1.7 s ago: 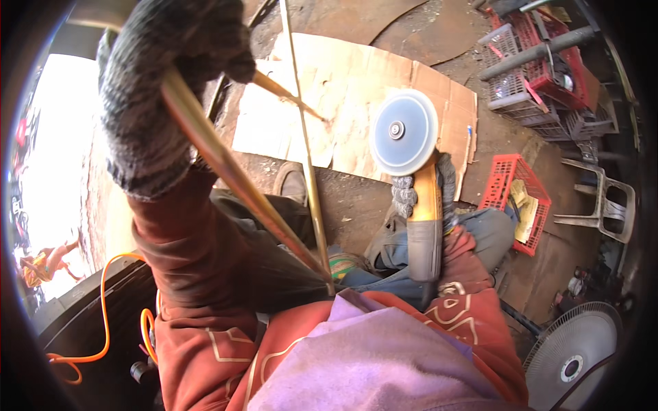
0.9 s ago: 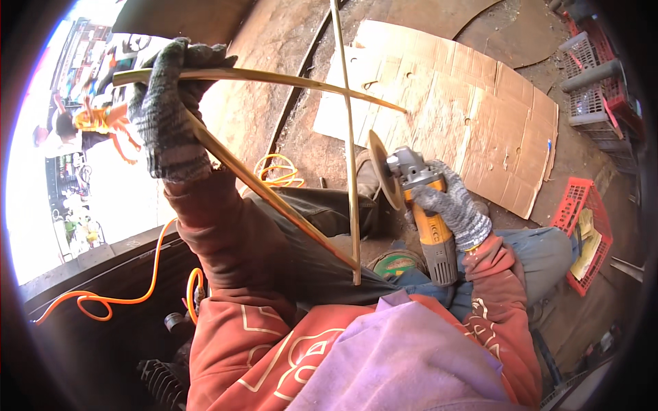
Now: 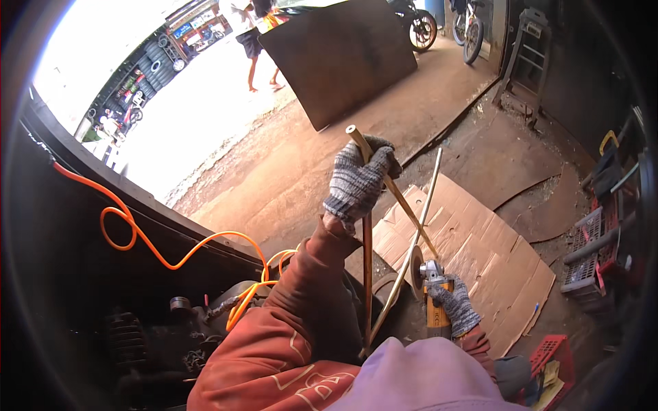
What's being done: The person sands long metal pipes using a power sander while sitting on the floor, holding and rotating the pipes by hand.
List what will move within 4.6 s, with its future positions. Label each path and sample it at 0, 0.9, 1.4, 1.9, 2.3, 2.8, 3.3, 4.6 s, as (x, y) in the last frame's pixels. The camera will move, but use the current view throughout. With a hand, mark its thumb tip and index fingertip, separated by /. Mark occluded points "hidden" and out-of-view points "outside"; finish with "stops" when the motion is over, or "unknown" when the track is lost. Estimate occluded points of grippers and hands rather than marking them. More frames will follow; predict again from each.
yellow and gray power sander: (436, 298) (555, 277) (425, 300) (427, 289) (424, 286) (419, 289) (423, 287) (474, 326)
triangular brass-colored pipe frame: (391, 236) (420, 209) (413, 213) (433, 226) (432, 229) (432, 225) (435, 223) (451, 266)
left hand: (387, 150)/(387, 149) (468, 107)/(462, 108) (451, 110)/(445, 105) (469, 126)/(462, 120) (467, 129)/(460, 123) (464, 122)/(459, 119) (468, 128)/(462, 123) (539, 223)/(538, 209)
right hand: (430, 291)/(439, 280) (560, 258)/(577, 246) (416, 293)/(431, 278) (419, 280)/(434, 269) (421, 272)/(432, 265) (412, 279)/(426, 267) (418, 276)/(426, 266) (462, 344)/(489, 313)

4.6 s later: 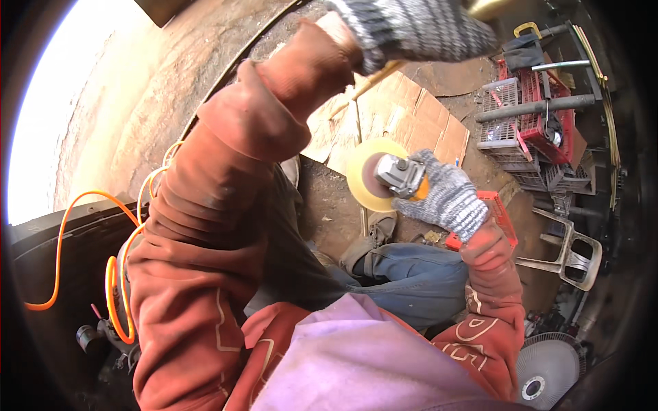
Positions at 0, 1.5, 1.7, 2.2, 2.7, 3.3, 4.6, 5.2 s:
yellow and gray power sander: (403, 179) (378, 157) (380, 136) (361, 137) (347, 143) (347, 141) (335, 172) (398, 183)
triangular brass-colored pipe frame: (362, 92) (370, 61) (382, 59) (315, 38) (315, 34) (331, 30) (316, 49) (290, 128)
left hand: (501, 26)/(493, 11) outside outside outside outside outside outside (151, 142)/(186, 149)
right hand: (398, 204)/(416, 160) (365, 180)/(386, 136) (365, 157)/(383, 122) (344, 148)/(355, 123) (331, 154)/(337, 128) (334, 142)/(339, 121) (318, 170)/(330, 152) (391, 169)/(399, 145)

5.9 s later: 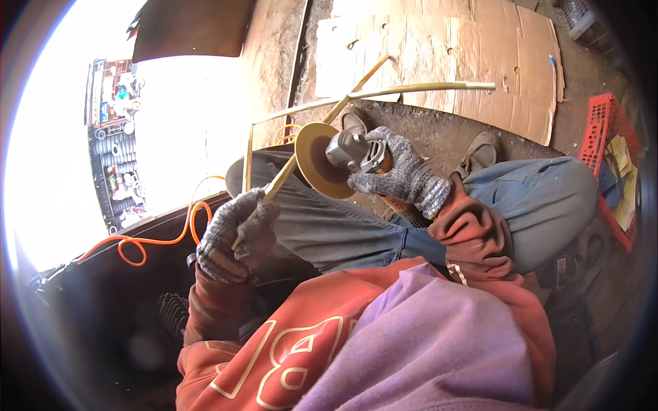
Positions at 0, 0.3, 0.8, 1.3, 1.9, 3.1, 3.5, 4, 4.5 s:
yellow and gray power sander: (374, 162) (383, 157) (376, 156) (371, 151) (380, 139) (366, 134) (369, 129) (369, 131) (370, 137)
triangular brass-colored pipe frame: (288, 139) (288, 132) (281, 109) (278, 81) (283, 66) (344, 41) (346, 35) (351, 45) (380, 81)
left hand: (251, 195)/(261, 209) (251, 201)/(263, 210) (251, 187)/(259, 187) (245, 178)/(246, 169) (235, 157)/(237, 149) (219, 135)/(215, 108) (215, 135)/(207, 100) (212, 128)/(212, 110) (224, 133)/(231, 113)
right hand: (356, 185)/(359, 141) (363, 161)/(372, 132) (359, 164)/(366, 129) (353, 161)/(361, 120) (362, 137)/(370, 113) (347, 136)/(354, 106) (349, 125)/(353, 100) (350, 123)/(354, 106) (352, 133)/(352, 108)

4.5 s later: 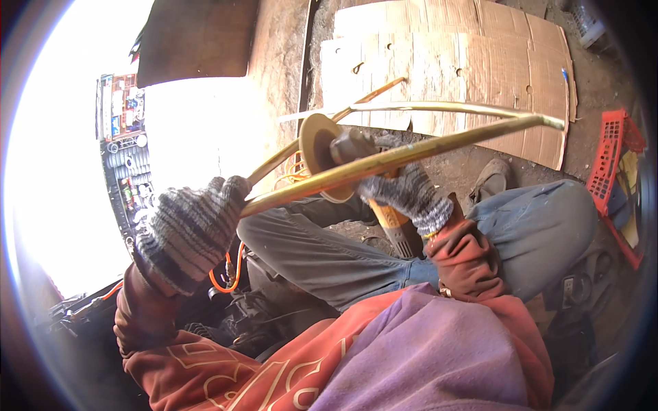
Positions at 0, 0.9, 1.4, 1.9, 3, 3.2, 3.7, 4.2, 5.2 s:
yellow and gray power sander: (378, 187) (393, 189) (424, 178) (483, 163) (359, 182) (363, 178) (362, 170) (363, 164) (371, 154)
triangular brass-colored pipe frame: (386, 139) (376, 129) (320, 63) (310, 79) (290, 169) (296, 164) (276, 150) (278, 139) (271, 120)
left hand: (236, 202)/(240, 183) (225, 165)/(226, 147) (162, 37)/(154, 48) (144, 75)/(146, 70) (155, 203)/(162, 173) (161, 199)/(168, 173) (130, 158)/(159, 127) (128, 155)/(160, 127) (102, 103)/(166, 64)
right hand: (360, 185)/(360, 156) (381, 181)/(383, 157) (415, 157)/(422, 155) (505, 132)/(497, 131) (344, 163)/(347, 157) (349, 155)/(354, 151) (347, 153)/(356, 141) (348, 146)/(360, 134) (357, 133)/(367, 119)

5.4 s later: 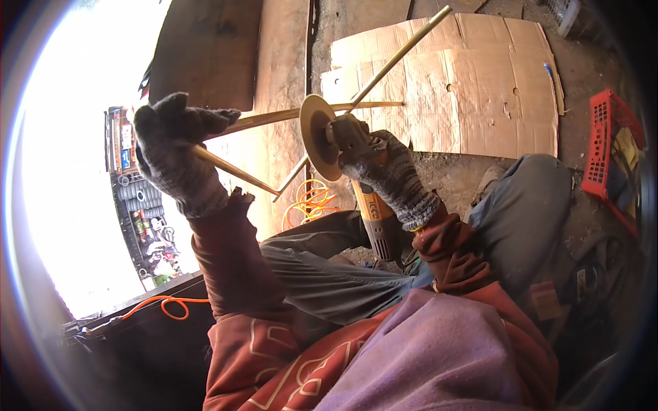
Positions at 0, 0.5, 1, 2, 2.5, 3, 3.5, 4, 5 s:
yellow and gray power sander: (362, 180) (357, 194) (360, 194) (370, 191) (371, 190) (400, 195) (419, 173) (395, 146) (503, 152)
triangular brass-colored pipe frame: (283, 134) (282, 144) (277, 145) (275, 147) (264, 143) (268, 120) (271, 158) (275, 167) (371, 178)
left hand: (133, 125)/(185, 94) (134, 176)/(178, 134) (163, 160)/(175, 139) (192, 175)/(187, 164) (205, 189)/(201, 176) (194, 121)/(186, 106) (221, 93)/(208, 85) (223, 97)/(212, 92) (279, 58)/(282, 47)
right hand: (352, 160)/(356, 142) (341, 182)/(352, 159) (342, 180)/(351, 159) (355, 181)/(358, 160) (355, 177)/(359, 163) (397, 170)/(400, 142) (410, 194)/(425, 150) (389, 171)/(405, 124) (520, 93)/(503, 82)

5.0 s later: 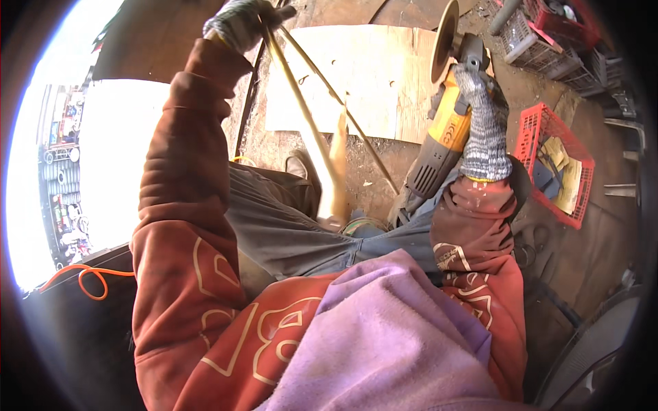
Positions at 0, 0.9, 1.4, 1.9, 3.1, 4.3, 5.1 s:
yellow and gray power sander: (450, 121) (363, 133) (311, 148) (325, 142) (317, 135) (323, 139) (329, 142)
triangular brass-colored pipe frame: (324, 139) (270, 79) (268, 115) (266, 126) (259, 89) (267, 86) (261, 87)
left hand: (275, 13)/(281, 6) (203, 12)/(219, 25) (193, 99)/(202, 105) (179, 104)/(188, 108) (193, 74)/(196, 73) (190, 91)/(189, 79) (195, 110)/(196, 96)
right hand: (470, 77)/(457, 71) (352, 114)/(363, 100) (294, 135)/(306, 126) (308, 124)/(316, 123) (306, 116)/(318, 108) (309, 119)/(322, 116) (315, 124)/(327, 119)

